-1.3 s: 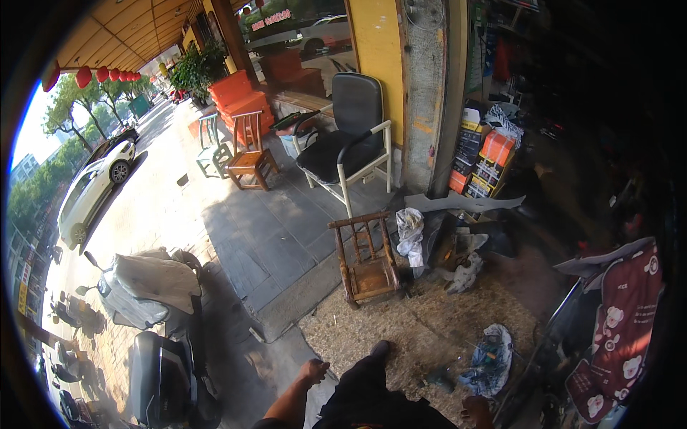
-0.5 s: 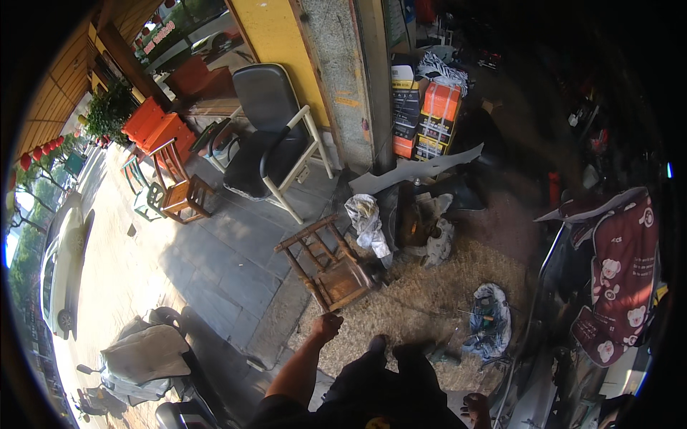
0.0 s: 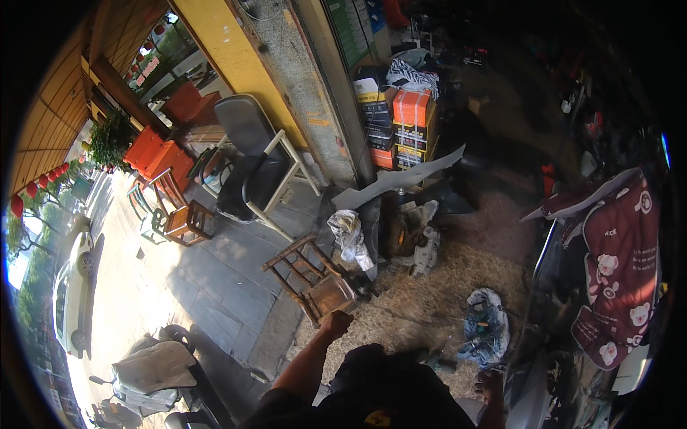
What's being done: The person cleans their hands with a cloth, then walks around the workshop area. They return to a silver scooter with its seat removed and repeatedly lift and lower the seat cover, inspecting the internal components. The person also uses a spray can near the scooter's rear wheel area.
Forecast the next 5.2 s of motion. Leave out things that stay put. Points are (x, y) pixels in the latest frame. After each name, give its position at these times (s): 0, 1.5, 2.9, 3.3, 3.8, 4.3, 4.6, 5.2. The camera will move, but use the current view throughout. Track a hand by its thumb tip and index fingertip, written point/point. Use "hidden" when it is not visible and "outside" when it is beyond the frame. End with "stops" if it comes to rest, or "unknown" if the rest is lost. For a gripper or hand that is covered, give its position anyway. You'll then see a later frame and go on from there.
left hand: (352, 318)/(349, 323) (473, 261)/(468, 263) (470, 256)/(465, 259) (475, 256)/(470, 257) (475, 265)/(471, 266) (459, 276)/(455, 277) (469, 279)/(465, 281) (480, 275)/(476, 277)
right hand: (479, 376)/(480, 374) (444, 403)/(439, 408) (450, 395)/(445, 400) (450, 394)/(444, 398) (441, 401)/(437, 403) (440, 411)/(437, 413) (449, 419)/(444, 422) outside

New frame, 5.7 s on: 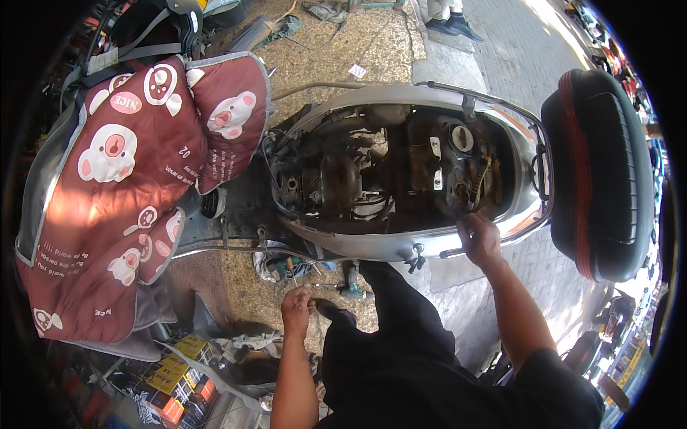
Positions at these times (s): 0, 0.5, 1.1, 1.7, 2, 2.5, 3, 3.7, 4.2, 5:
left hand: (302, 292)/(304, 291) (328, 215)/(313, 219) (320, 225)/(314, 222) (318, 226)/(313, 224) (320, 223)/(315, 221) (312, 219)/(311, 218) stops

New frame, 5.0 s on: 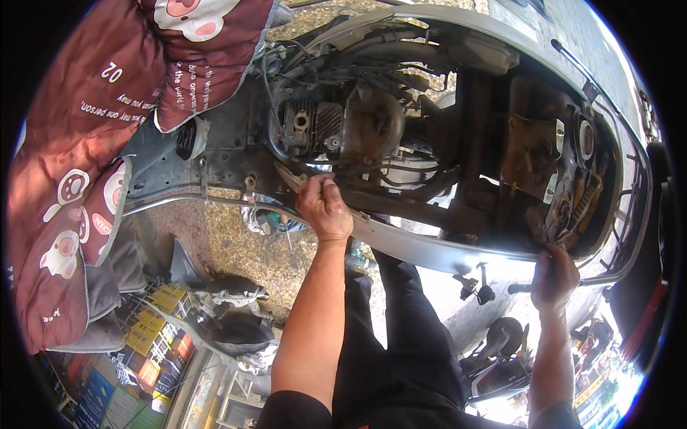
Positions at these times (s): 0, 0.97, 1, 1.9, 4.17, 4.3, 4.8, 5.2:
silver scooter side panel: (436, 255) (440, 257) (440, 256) (443, 260) (419, 93) (425, 98) (455, 104) (405, 91)
left hand: (328, 183)/(332, 178) (322, 186)/(329, 179) (322, 186)/(328, 179) (318, 191)/(326, 183) (297, 172)/(295, 147) (301, 179)/(302, 147) (301, 186)/(301, 153) (293, 190)/(293, 150)
right hand: (546, 253)/(548, 246) (543, 256)/(548, 248) (543, 257)/(548, 248) (541, 262)/(546, 253) (399, 198)/(380, 180) (397, 198)/(369, 181) (386, 206)/(349, 198) (387, 210)/(349, 196)

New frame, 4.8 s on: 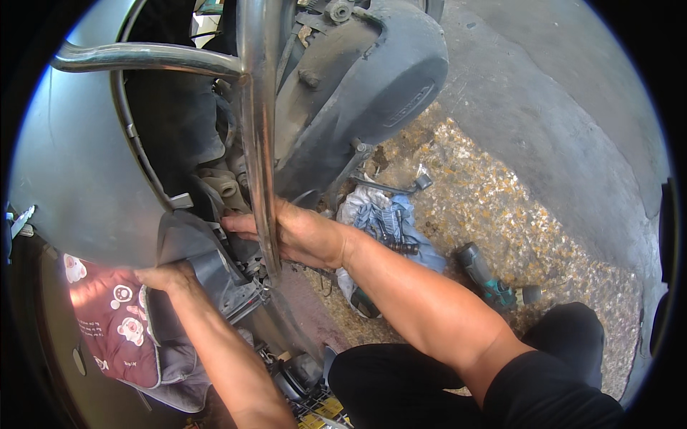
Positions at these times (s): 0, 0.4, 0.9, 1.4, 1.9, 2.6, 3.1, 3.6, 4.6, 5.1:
silver scooter side panel: (73, 150) (98, 154) (104, 146) (89, 155) (85, 160) (86, 168) (87, 166) (127, 138) (97, 192) (92, 197)
left hand: (131, 245)/(135, 224) (131, 250)/(135, 226) (135, 246)/(138, 224) (131, 246)/(136, 223) (131, 248)/(135, 224) (129, 256)/(139, 229) (126, 258)/(136, 229) (143, 242)/(143, 226) (153, 214)/(167, 208) (148, 218)/(163, 213)
right hand: (264, 185)/(228, 221) (277, 187)/(237, 219) (285, 183)/(246, 206) (285, 176)/(264, 195) (299, 170)/(288, 191) (299, 171)/(290, 191) (301, 170)/(292, 190) (313, 171)/(307, 188) unknown

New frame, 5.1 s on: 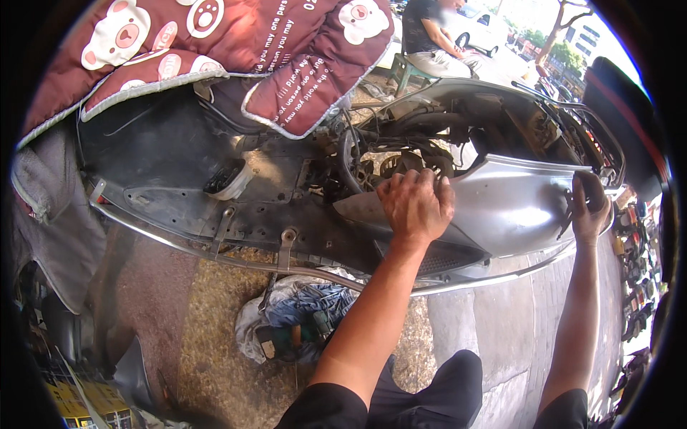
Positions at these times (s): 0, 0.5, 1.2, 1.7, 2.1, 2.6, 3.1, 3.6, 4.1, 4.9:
left hand: (442, 180)/(430, 185) (430, 173)/(420, 172) (421, 168)/(410, 172) (421, 167)/(409, 171) (422, 168)/(409, 170) (422, 168)/(409, 172) (425, 169)/(413, 175) (425, 168)/(413, 175) (427, 169)/(415, 174) (438, 181)/(430, 182)
right hand: (577, 177)/(577, 173) (579, 161)/(569, 160) (576, 147)/(577, 162) (577, 145)/(576, 159) (575, 145)/(575, 157) (577, 146)/(578, 158) (577, 145)/(579, 158) (581, 150)/(582, 159) unknown

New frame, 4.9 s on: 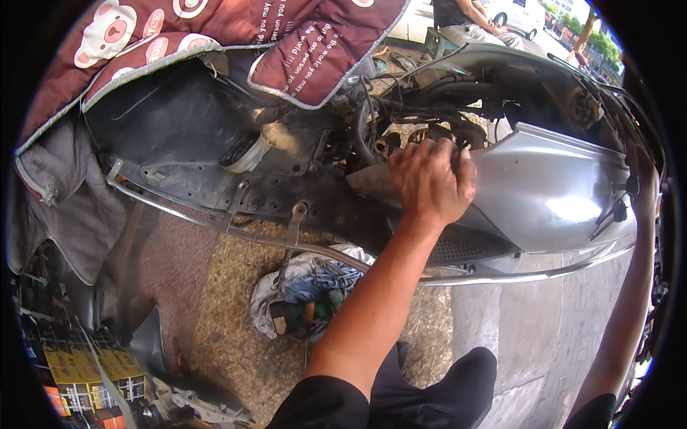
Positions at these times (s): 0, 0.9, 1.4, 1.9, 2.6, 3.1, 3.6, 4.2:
silver scooter side panel: (542, 193) (561, 203) (556, 203) (555, 210) (555, 204) (556, 207) stops
left hand: (461, 155)/(452, 156) (459, 178)/(440, 182) (446, 167)/(438, 183) (445, 177)/(438, 190) (444, 176)/(436, 190) (444, 176)/(436, 189) (447, 170)/(441, 184) (447, 167)/(441, 182)
right hand: (632, 150)/(631, 146) (614, 178)/(617, 193) (616, 186)/(622, 200) (618, 197)/(620, 204) (619, 188)/(624, 196) (618, 192)/(622, 201) stops

